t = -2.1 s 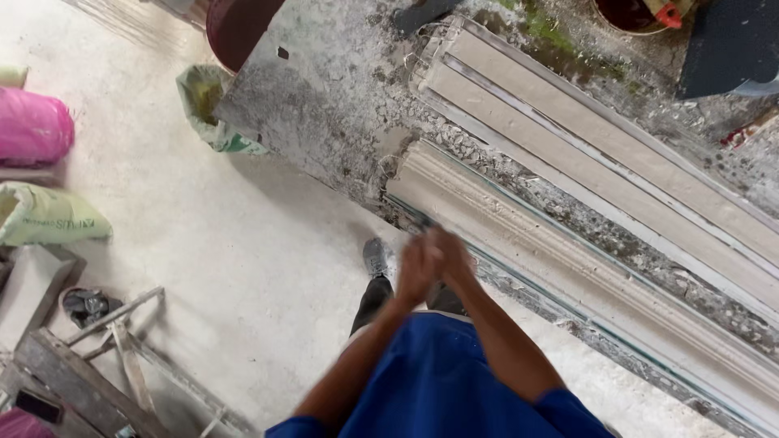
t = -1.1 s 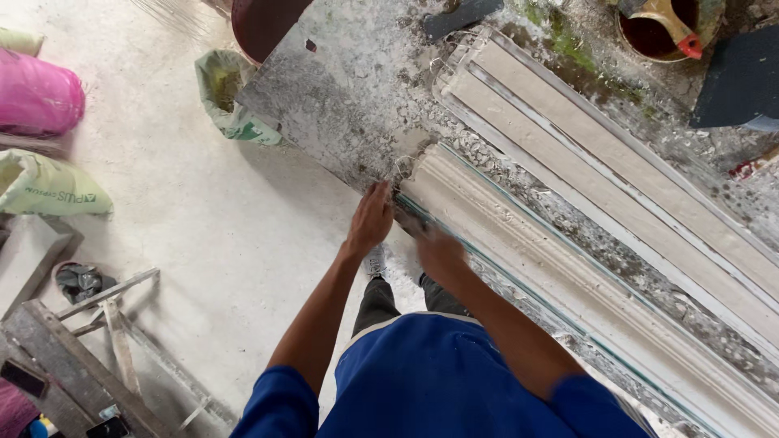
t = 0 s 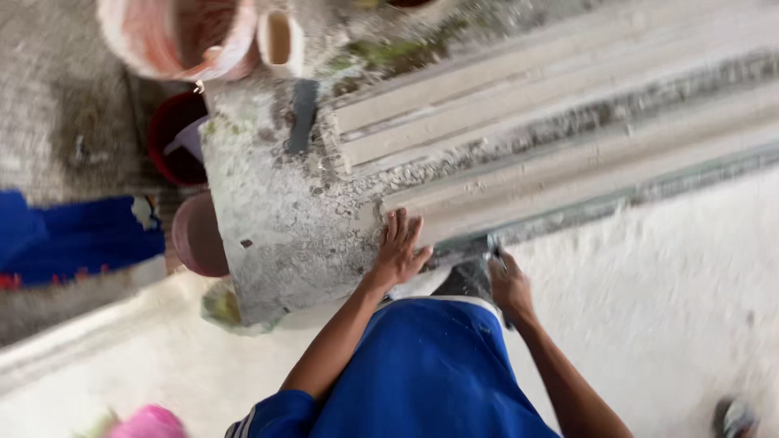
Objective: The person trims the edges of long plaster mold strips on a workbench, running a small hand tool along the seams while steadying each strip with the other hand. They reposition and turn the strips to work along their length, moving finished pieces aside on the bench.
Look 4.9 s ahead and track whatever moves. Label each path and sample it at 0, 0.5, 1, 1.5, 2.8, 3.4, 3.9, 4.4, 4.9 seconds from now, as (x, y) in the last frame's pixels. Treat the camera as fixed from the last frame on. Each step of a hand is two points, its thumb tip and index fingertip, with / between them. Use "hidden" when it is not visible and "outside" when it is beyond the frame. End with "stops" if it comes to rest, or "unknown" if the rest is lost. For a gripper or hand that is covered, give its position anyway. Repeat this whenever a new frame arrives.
small black-handled scraper: (497, 258) (541, 241) (497, 254) (468, 268) (650, 207) (679, 192) (739, 182) outside outside
left hand: (433, 248)/(419, 216) (420, 259)/(412, 220) (435, 231)/(429, 214) (463, 238)/(471, 199) (554, 226)/(559, 171) (533, 229)/(533, 176) (565, 173)/(600, 156) (755, 137)/(772, 83) outside
right hand: (490, 260)/(495, 251) (552, 215)/(548, 226) (511, 234)/(516, 232) (487, 252)/(475, 249) (657, 197)/(642, 200) (691, 185)/(685, 186) (765, 164)/(765, 162) outside outside

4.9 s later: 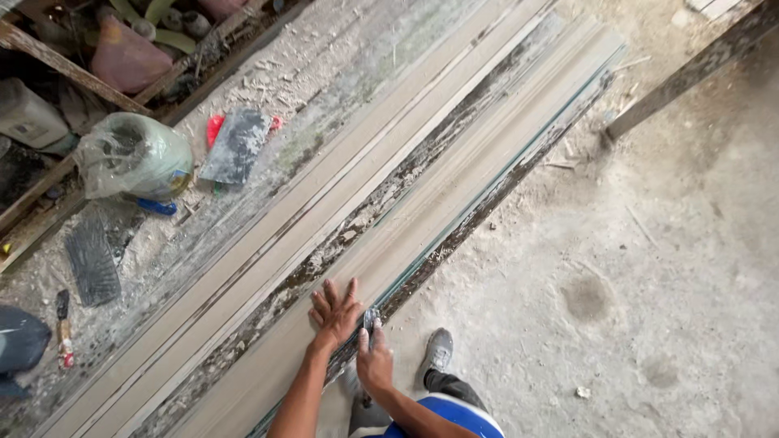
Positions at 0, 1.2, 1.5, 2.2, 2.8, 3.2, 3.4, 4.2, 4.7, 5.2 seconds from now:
small black-handled scraper: (370, 331) (448, 255) (521, 181) (566, 134) (560, 153) (558, 147) (545, 161) (595, 122) (580, 131) (583, 142)
left hand: (364, 302)/(353, 275) (370, 309)/(354, 282) (420, 250)/(404, 219) (462, 231)/(445, 198) (495, 207)/(483, 165) (502, 196)/(493, 156) (502, 195)/(494, 157) (490, 206)/(487, 168) (486, 208)/(485, 169) (492, 197)/(488, 165)
right hand: (365, 326)/(377, 315) (445, 240)/(449, 242) (518, 156)/(515, 164) (560, 112)/(562, 118) (561, 123)/(552, 137) (558, 124)/(553, 136) (549, 136)/(541, 149) (588, 104)/(580, 121) (593, 94)/(593, 106) (591, 108)/(587, 118)

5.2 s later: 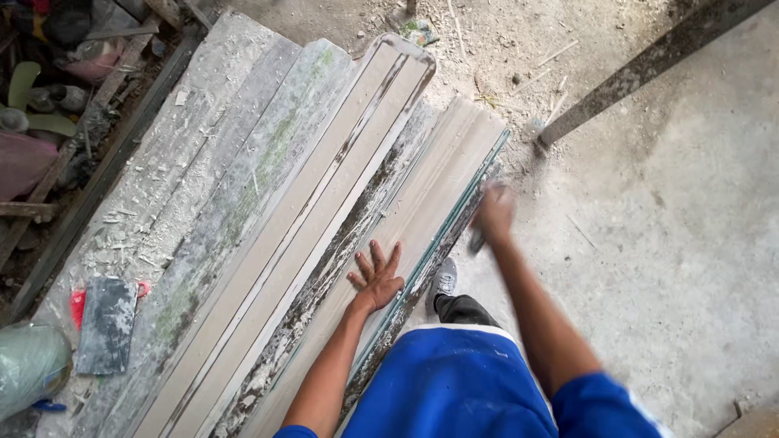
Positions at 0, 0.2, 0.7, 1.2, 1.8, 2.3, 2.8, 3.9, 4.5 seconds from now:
small black-handled scraper: (482, 219) (407, 318) (398, 329) (419, 301) (440, 272) (429, 269) (455, 227) (525, 214) (481, 203)
left hand: (403, 284)/(396, 243) (405, 279)/(398, 241) (407, 277)/(400, 240) (406, 275)/(401, 240) (404, 283)/(397, 245) (402, 289)/(390, 250) (401, 293)/(388, 251) (429, 236)/(418, 213) (444, 191)/(422, 171)
right hand: (483, 184)/(484, 188) (413, 283)/(417, 279) (413, 295)/(414, 284) (433, 284)/(422, 282) (451, 247)/(436, 251) (434, 247)/(446, 236) (455, 209)/(463, 200) (515, 182)/(510, 182) (484, 169)/(478, 171)

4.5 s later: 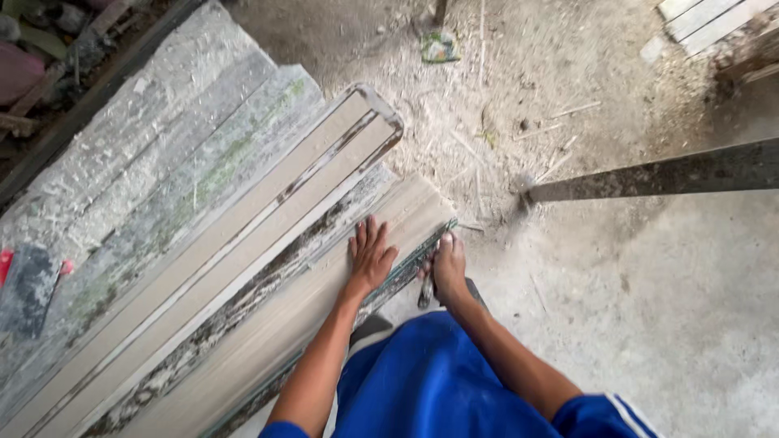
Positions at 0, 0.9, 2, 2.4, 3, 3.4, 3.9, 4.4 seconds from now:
small black-handled scraper: (431, 270) (443, 242) (428, 261) (439, 244) (426, 260) (496, 257) (456, 241) (459, 231)
left hand: (398, 246)/(385, 217) (396, 245)/(395, 216) (374, 280)/(367, 245) (373, 279)/(367, 244) (370, 283)/(360, 248) (430, 243)/(394, 195) (431, 246)/(397, 205) (429, 246)/(395, 206)
right hand: (443, 239)/(439, 235) (449, 214)/(436, 227) (433, 250)/(417, 252) (443, 235)/(431, 233) (443, 245)/(423, 247) (474, 240)/(473, 227) (452, 238)/(449, 238) (450, 225)/(446, 228)

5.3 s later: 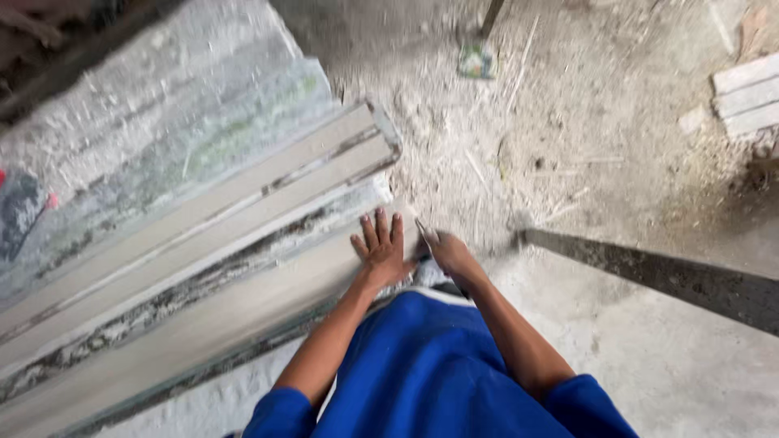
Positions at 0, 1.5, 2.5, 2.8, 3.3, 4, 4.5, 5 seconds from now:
small black-handled scraper: (430, 241) (461, 122) (437, 137) (422, 161) (446, 121) (487, 236) (502, 256) (390, 220)
left hand: (417, 263)/(396, 214) (366, 204)/(333, 188) (369, 205)/(339, 189) (368, 201)/(337, 186) (368, 200)/(337, 186) (362, 227)/(338, 206) (331, 282)/(304, 259) (343, 288)/(300, 263)
right hand: (436, 237)/(438, 242) (467, 93)/(474, 96) (419, 131)/(426, 128) (416, 144)/(425, 134) (421, 128)/(429, 125) (466, 261)/(481, 233) (517, 273)/(529, 281) (393, 223)/(386, 202)

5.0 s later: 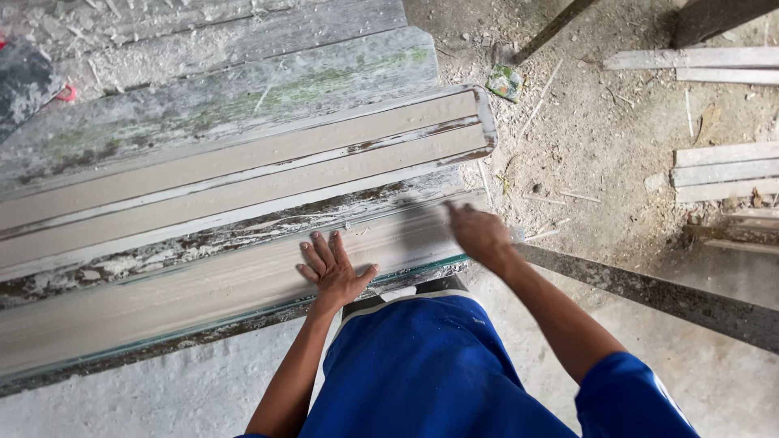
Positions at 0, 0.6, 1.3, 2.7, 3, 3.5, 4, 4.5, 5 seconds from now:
small black-handled scraper: (448, 213) (466, 170) (505, 189) (444, 176) (425, 180) (461, 158) (415, 172) (332, 190) (315, 206)
left hand: (377, 268)/(332, 235) (369, 253)/(331, 224) (367, 253)/(325, 224) (357, 255)/(293, 238) (350, 252)/(284, 235) (353, 252)/(285, 236) (354, 251)/(290, 237) (352, 251)/(288, 235) (356, 245)/(288, 231)
right hand: (452, 217)/(446, 196) (491, 185)/(466, 168) (500, 191)/(517, 190) (453, 184)/(449, 179) (431, 190)/(423, 181) (476, 160)/(455, 160) (431, 178)/(412, 171) (349, 196)/(338, 183) (320, 211)/(311, 205)

